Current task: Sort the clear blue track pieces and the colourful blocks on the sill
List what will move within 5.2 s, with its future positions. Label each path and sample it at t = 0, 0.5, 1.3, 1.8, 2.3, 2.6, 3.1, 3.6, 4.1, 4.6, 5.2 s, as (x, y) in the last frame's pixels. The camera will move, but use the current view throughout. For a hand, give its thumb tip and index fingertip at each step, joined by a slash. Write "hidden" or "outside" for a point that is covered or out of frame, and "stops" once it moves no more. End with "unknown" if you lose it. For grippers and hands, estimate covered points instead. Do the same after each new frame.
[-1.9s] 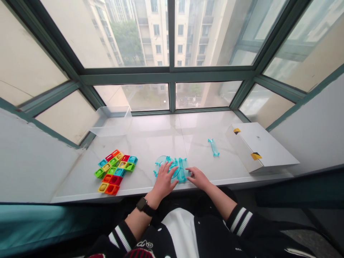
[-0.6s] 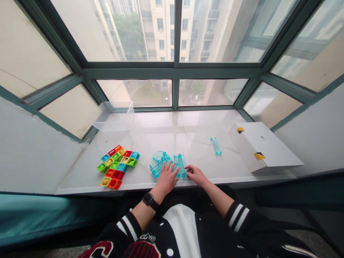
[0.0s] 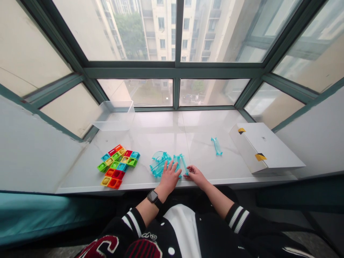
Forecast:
clear blue straight track piece: (184, 165) (193, 159) (195, 156) (194, 149) (191, 145) stops
left hand: (178, 177)/(182, 171) (179, 179)/(181, 171) (192, 176)/(191, 165) (197, 161)/(192, 154) (194, 157)/(185, 150) stops
right hand: (187, 172)/(187, 169) (197, 167)/(196, 164) (196, 168)/(194, 163) (196, 157)/(194, 152) (195, 155)/(195, 148) (195, 158)/(194, 151) stops

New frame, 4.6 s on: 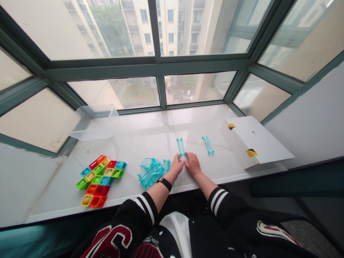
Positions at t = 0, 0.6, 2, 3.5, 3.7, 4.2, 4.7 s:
clear blue curved track piece: hidden hidden hidden hidden (148, 181) (152, 176) (161, 178)
left hand: (186, 161)/(178, 153) (187, 161)/(179, 152) (183, 163)/(179, 155) (150, 186)/(149, 178) (147, 186)/(146, 178) (149, 179)/(151, 171) (158, 178)/(160, 172)
right hand: (187, 160)/(185, 153) (187, 160)/(185, 153) (187, 160)/(185, 153) (170, 185)/(165, 177) (170, 185)/(165, 177) (164, 181)/(161, 172) (167, 179)/(162, 177)

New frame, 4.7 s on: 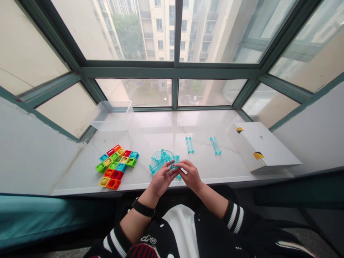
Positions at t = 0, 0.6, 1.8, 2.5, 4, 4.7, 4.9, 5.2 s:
clear blue curved track piece: (174, 167) (184, 152) (203, 144) stops
left hand: (171, 167)/(172, 162) (181, 175)/(182, 166) (141, 174)/(139, 172) (141, 174)/(140, 171) (142, 174)/(140, 171) (142, 174)/(141, 172) (144, 173)/(142, 171) (154, 176)/(152, 171)
right hand: (179, 168)/(174, 165) (194, 162)/(191, 162) (206, 152)/(204, 151) (207, 154)/(208, 150) (214, 151)/(217, 147) (214, 153)/(219, 148) (211, 159)/(212, 155) (195, 168)/(192, 167)

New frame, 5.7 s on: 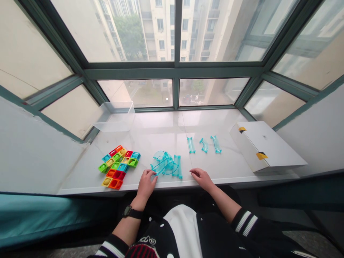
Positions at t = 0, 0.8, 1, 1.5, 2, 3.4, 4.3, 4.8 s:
clear blue curved track piece: (175, 168) (175, 168) (175, 168) (177, 170) (177, 170) (189, 176) (201, 151) (205, 144)
left hand: (156, 176)/(157, 175) (156, 176)/(157, 175) (156, 176)/(157, 175) (155, 176)/(157, 175) (156, 176)/(157, 175) (184, 171)/(184, 171) (202, 155)/(200, 153) (208, 152)/(204, 145)
right hand: (193, 174)/(190, 173) (188, 173)/(185, 168) (181, 170)/(176, 167) (180, 167)/(177, 169) (180, 167)/(179, 167) (195, 169)/(195, 170) (203, 161)/(201, 159) (210, 151)/(206, 148)

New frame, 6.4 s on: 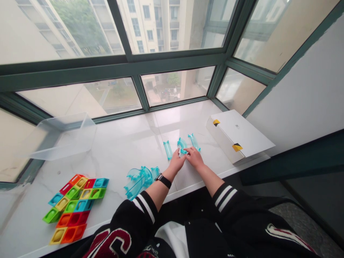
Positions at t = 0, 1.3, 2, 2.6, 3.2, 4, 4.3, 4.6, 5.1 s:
clear blue straight track piece: (157, 171) (163, 179) (174, 175) (173, 175) (165, 175) (170, 149) stops
left hand: (187, 156)/(181, 148) (159, 201)/(162, 188) (158, 202)/(162, 190) (159, 200)/(160, 189) (168, 191)/(169, 190) (171, 163)/(170, 157) stops
right hand: (186, 155)/(183, 150) (170, 191)/(164, 190) (183, 186)/(182, 184) (181, 186)/(180, 182) (173, 190)/(171, 186) (177, 158)/(173, 157) stops

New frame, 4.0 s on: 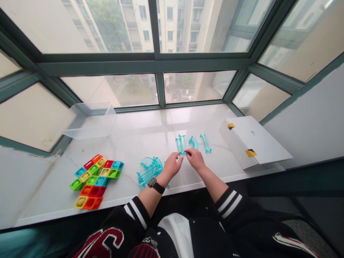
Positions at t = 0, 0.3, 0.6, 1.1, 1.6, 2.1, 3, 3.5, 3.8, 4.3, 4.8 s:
clear blue straight track piece: (166, 169) (166, 169) (166, 169) (166, 169) (166, 169) (166, 169) (166, 169) (166, 169) (166, 169) (168, 174) (172, 174)
left hand: (182, 158)/(182, 153) (182, 158)/(181, 151) (183, 159)/(181, 151) (183, 160)/(180, 152) (183, 160)/(179, 151) (185, 161)/(177, 151) (144, 191)/(146, 187) (141, 192)/(141, 188) (149, 190)/(149, 187) (166, 186)/(165, 183) (172, 187)/(172, 180)
right hand: (188, 154)/(184, 153) (187, 153)/(182, 152) (187, 153)/(182, 152) (187, 152)/(182, 151) (186, 154)/(183, 148) (186, 157)/(185, 149) (195, 159)/(194, 152) (196, 164)/(195, 158) (183, 179)/(178, 172) (173, 186)/(170, 184) (177, 186)/(175, 183)

